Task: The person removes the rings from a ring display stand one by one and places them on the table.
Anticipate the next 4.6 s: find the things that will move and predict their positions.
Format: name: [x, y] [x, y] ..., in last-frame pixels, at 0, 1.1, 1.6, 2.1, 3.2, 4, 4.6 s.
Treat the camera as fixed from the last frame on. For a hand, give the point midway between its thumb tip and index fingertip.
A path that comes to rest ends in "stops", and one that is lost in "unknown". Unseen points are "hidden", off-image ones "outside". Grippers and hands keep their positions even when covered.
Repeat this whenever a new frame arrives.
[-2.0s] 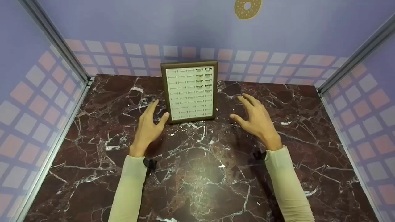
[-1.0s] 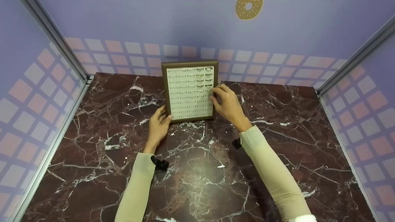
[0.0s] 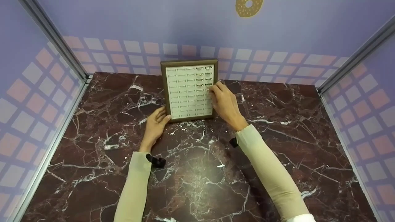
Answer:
thin metal ring: [209, 90] [227, 117] stops
right hand: [209, 90] [229, 115] [227, 117] [227, 115] [211, 86] [207, 83] [207, 83]

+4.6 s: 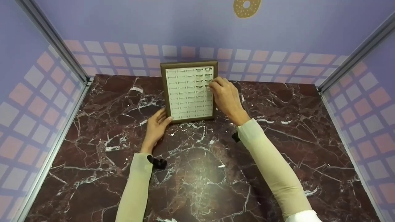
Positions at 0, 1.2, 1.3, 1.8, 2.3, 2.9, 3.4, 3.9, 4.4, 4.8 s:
dark metal ring: [209, 86] [217, 97] [219, 98] [226, 105] [234, 113] [233, 117] stops
right hand: [207, 84] [217, 95] [218, 96] [227, 103] [233, 110] [233, 115] [232, 115] [230, 115] [227, 107] [221, 97]

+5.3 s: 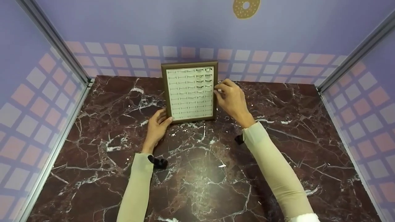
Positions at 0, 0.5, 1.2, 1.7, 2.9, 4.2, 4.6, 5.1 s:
slim metal ring: [208, 81] [208, 81] [208, 81] [208, 80] [218, 86] [234, 103] [236, 108] [239, 113]
right hand: [213, 88] [209, 81] [207, 79] [207, 79] [218, 86] [234, 102] [236, 107] [239, 111]

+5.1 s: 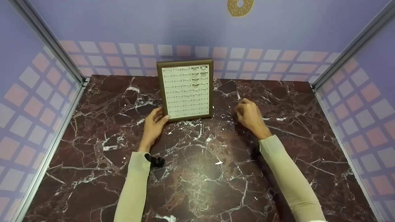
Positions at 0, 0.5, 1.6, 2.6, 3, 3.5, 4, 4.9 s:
right hand: [235, 108] [235, 112] [234, 113] [220, 94] [212, 83] [204, 75] stops

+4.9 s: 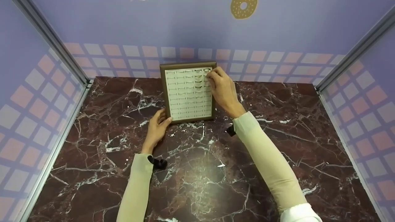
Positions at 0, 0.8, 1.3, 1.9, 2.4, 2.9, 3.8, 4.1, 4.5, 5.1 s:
silver band ring: [207, 76] [214, 86] [222, 96] [225, 107] [227, 117] [227, 123] stops
right hand: [206, 76] [214, 85] [221, 96] [224, 107] [225, 115] [226, 121] [226, 122] [225, 122] [224, 114] [214, 91]

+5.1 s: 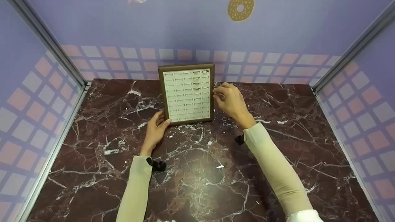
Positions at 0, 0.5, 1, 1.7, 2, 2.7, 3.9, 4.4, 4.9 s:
ring with black and white setting: [206, 72] [206, 72] [205, 71] [205, 71] [205, 71] [206, 71] [213, 84] [219, 93] [224, 101]
right hand: [212, 92] [208, 79] [204, 71] [205, 70] [205, 69] [206, 69] [214, 82] [218, 91] [223, 99]

